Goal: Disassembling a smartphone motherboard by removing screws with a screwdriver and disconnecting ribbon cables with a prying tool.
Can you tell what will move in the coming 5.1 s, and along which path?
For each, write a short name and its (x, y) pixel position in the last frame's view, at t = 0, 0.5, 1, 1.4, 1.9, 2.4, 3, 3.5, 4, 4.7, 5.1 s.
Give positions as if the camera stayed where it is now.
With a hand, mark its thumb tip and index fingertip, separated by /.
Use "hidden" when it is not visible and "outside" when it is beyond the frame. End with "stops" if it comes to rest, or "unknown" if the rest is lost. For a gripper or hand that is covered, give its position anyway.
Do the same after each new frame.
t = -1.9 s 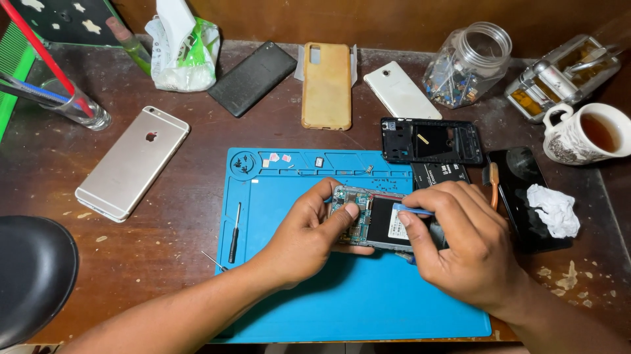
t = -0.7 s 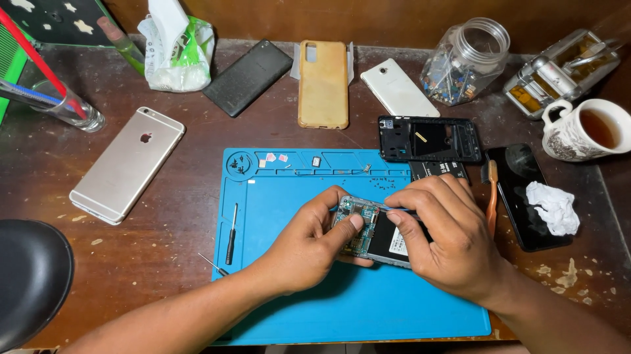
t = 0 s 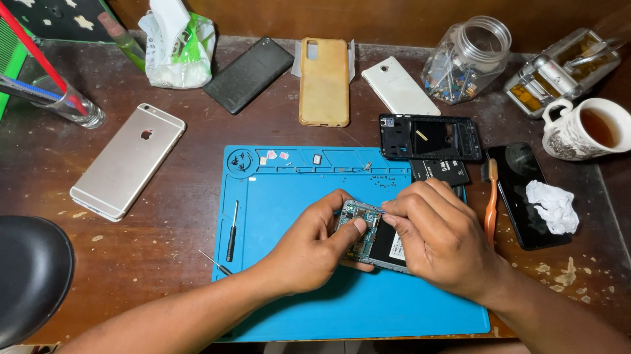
opened smartphone frame with white label: (387, 239) (391, 214) (388, 194) (399, 199) (402, 203) (396, 213) (359, 175) (356, 172) (357, 176) (345, 167) (346, 168)
blue-green phone motherboard: (358, 229) (348, 209) (343, 202) (360, 222) (363, 230) (361, 243) (355, 218) (352, 217) (354, 220) (345, 208) (347, 210)
blue plastic pry tool: (425, 202) (438, 198) (436, 184) (440, 174) (440, 175) (432, 188) (400, 206) (400, 205) (407, 206) (417, 207) (409, 224)
left hand: (366, 222)/(363, 221) (351, 198)/(346, 198) (343, 192)/(342, 188) (360, 215)/(366, 203) (365, 225)/(374, 210) (374, 250)/(382, 243) (366, 218)/(369, 195) (363, 214)/(365, 189) (368, 220)/(368, 188) (356, 207)/(355, 183) (358, 209)/(357, 186)
right hand: (388, 212)/(390, 212) (425, 197)/(425, 187) (423, 184)/(419, 176) (423, 173)/(416, 167) (426, 175)/(419, 169) (417, 189)/(411, 180) (394, 209)/(393, 200) (389, 207)/(391, 198) (385, 221)/(388, 211) (393, 202)/(391, 196) (384, 221)/(381, 221)

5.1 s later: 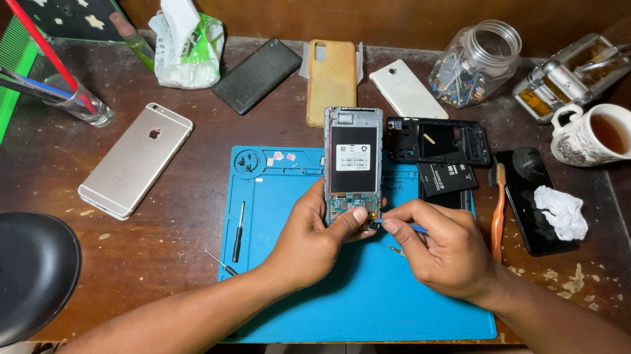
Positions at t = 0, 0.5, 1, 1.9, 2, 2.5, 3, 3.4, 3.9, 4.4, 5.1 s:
opened smartphone frame with white label: (353, 170) (356, 172) (354, 170) (356, 170) (356, 171) (361, 172) (364, 175) (364, 175) (368, 179) (372, 180) (373, 183)
blue-green phone motherboard: (353, 211) (355, 215) (354, 212) (355, 211) (354, 211) (352, 214) (356, 220) (355, 217) (359, 222) stops
blue plastic pry tool: (416, 227) (384, 226) (383, 225) (414, 223) (414, 225) (414, 232) (417, 232) (429, 223) (376, 240) stops
left hand: (364, 211)/(363, 188) (367, 214)/(366, 191) (366, 210)/(368, 188) (366, 209)/(366, 184) (372, 216)/(368, 185) (377, 235)/(371, 188) (379, 238)/(376, 194) (378, 242)/(371, 194) (377, 246)/(375, 198) (379, 247)/(379, 202) (380, 246)/(377, 203)
right hand: (391, 223)/(388, 223) (384, 227)/(390, 230) (381, 231)/(389, 225) (387, 224)/(387, 216) (388, 226)/(388, 219) (383, 229)/(385, 223) (380, 226)/(391, 227) (422, 225)/(414, 216) (387, 248)/(386, 241) (379, 249)/(387, 247) (381, 247)/(382, 238)

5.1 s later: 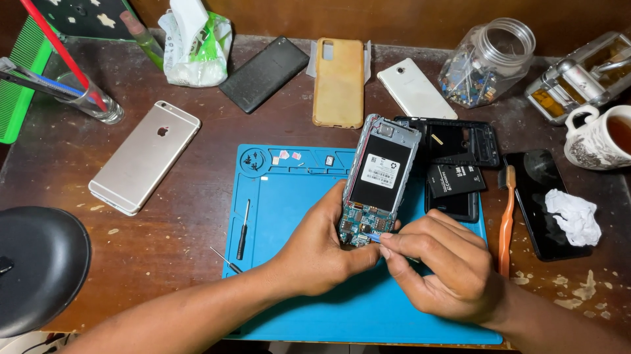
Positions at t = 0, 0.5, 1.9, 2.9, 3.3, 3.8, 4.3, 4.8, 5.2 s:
opened smartphone frame with white label: (378, 183) (378, 183) (367, 172) (362, 169) (365, 172) (367, 174) (371, 182) (378, 188) (377, 188)
blue-green phone motherboard: (366, 226) (366, 228) (355, 214) (353, 210) (355, 214) (356, 215) (360, 223) (362, 228) (362, 228)
blue plastic pry tool: (382, 239) (405, 256) (428, 224) (413, 224) (417, 227) (422, 230) (377, 241) (403, 249) (403, 247)
left hand: (384, 247)/(381, 204) (389, 246)/(381, 199) (377, 239)/(372, 188) (378, 235)/(369, 191) (379, 238)/(373, 190) (377, 243)/(373, 195) (382, 244)/(377, 189) (382, 252)/(382, 197) (384, 252)/(382, 196)
right hand: (385, 248)/(386, 239) (380, 251)/(380, 239) (422, 226)/(412, 216) (411, 225)/(399, 210) (409, 234)/(389, 230) (408, 237)/(408, 226) (392, 252)/(380, 246) (383, 249)/(379, 236) (379, 248)/(380, 236)

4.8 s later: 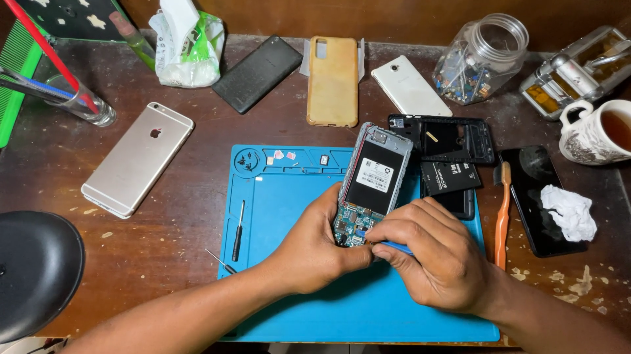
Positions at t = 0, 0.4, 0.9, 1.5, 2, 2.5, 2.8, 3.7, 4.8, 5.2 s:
opened smartphone frame with white label: (372, 186) (371, 186) (371, 185) (377, 190) (389, 204) (388, 212) (386, 173) (370, 183) (389, 246) (387, 252)
blue-green phone motherboard: (357, 226) (357, 227) (358, 225) (358, 229) (361, 240) (352, 237) (341, 176) (329, 155) (372, 203) (374, 210)
blue plastic pry tool: (397, 247) (398, 244) (470, 224) (424, 229) (478, 211) (461, 179) (467, 169) (462, 208) (435, 199) (437, 197)
left hand: (377, 250)/(377, 195) (379, 250)/(377, 194) (380, 252)/(376, 201) (379, 258)/(382, 199) (375, 276)/(388, 218) (354, 274)/(374, 210) (342, 193)/(355, 155) (342, 191)/(327, 124) (347, 198)/(380, 175) (350, 203)/(382, 183)
right hand: (378, 247)/(373, 235) (373, 246)/(374, 234) (454, 226)/(433, 224) (382, 253)/(390, 209) (422, 219)/(433, 189) (427, 184)/(429, 197) (436, 171)/(438, 177) (418, 219)/(421, 231) (402, 203)/(397, 188) (399, 208)/(400, 197)

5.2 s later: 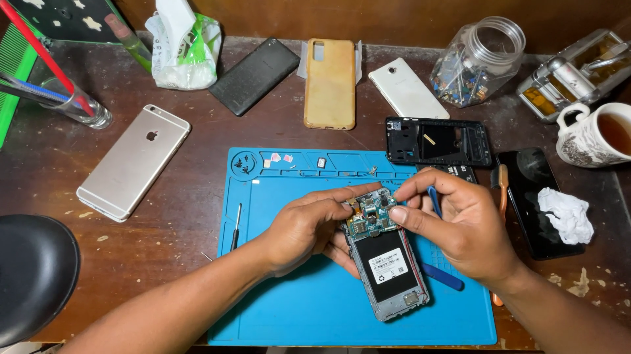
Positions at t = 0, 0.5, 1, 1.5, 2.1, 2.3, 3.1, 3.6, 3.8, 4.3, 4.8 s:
opened smartphone frame with white label: (385, 255) (381, 254) (364, 233) (342, 218) (342, 215) (343, 223) (344, 220) (345, 223) (345, 227) (350, 236) (352, 254)
blue-green phone motherboard: (372, 212) (377, 212) (402, 189) (400, 193) (388, 238) (385, 239) (390, 248) stops
blue plastic pry tool: (435, 201) (433, 199) (452, 178) (446, 177) (431, 216) (427, 220) (434, 266) (466, 291) (467, 252) (463, 225) (413, 201)
blue-handled screwdriver: (438, 274) (438, 274) (438, 274) (438, 274) (438, 274) (438, 274) (437, 272) (461, 304) (460, 264) (453, 264) (434, 254)
left hand: (347, 206)/(380, 186) (344, 202)/(378, 185) (323, 185)/(356, 172) (302, 173)/(316, 170) (313, 163)/(329, 161) (322, 168)/(337, 164) (321, 163)/(324, 185) (324, 168)/(333, 186) (326, 168)/(335, 187) (335, 178)/(342, 199) (351, 194)/(357, 208)
right hand: (396, 211)/(397, 200) (407, 205)/(406, 201) (432, 184)/(433, 164) (430, 184)/(426, 168) (402, 226)/(398, 222) (403, 234)/(401, 226) (434, 278)/(431, 268) (466, 312)/(435, 292) (461, 274)/(437, 250) (450, 242)/(451, 236) (417, 205)/(413, 192)

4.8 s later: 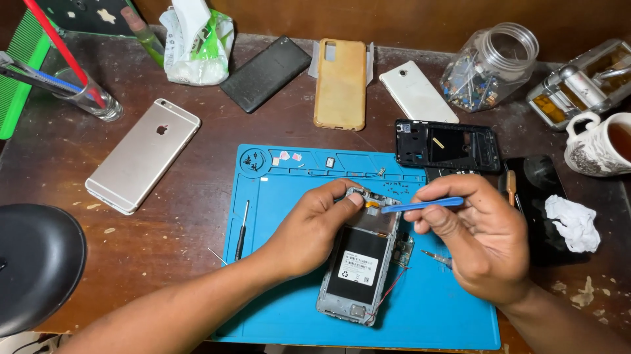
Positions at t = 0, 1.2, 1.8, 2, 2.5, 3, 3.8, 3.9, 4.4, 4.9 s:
opened smartphone frame with white label: (361, 256) (357, 268) (356, 270) (355, 267) (354, 267) (355, 271) (355, 268) (355, 269) (356, 271) (357, 262)
blue plastic pry tool: (424, 205) (406, 205) (414, 188) (416, 188) (384, 208) (405, 204) (413, 213) (409, 211) (401, 211) (417, 210)
left hand: (361, 196)/(366, 209) (374, 215)/(362, 233) (377, 218)/(370, 235) (375, 216)/(366, 233) (372, 214)/(366, 231) (375, 218)/(367, 234) (376, 219)/(366, 234) (378, 219)/(368, 235) (381, 222)/(368, 236) (376, 212)/(377, 226)
right hand: (428, 209)/(424, 196) (403, 211)/(398, 201) (419, 174)/(406, 184) (421, 184)/(412, 184) (404, 218)/(392, 209) (404, 202)/(391, 203) (400, 216)/(388, 207) (398, 213)/(388, 207) (386, 213)/(383, 218) (405, 215)/(402, 208)

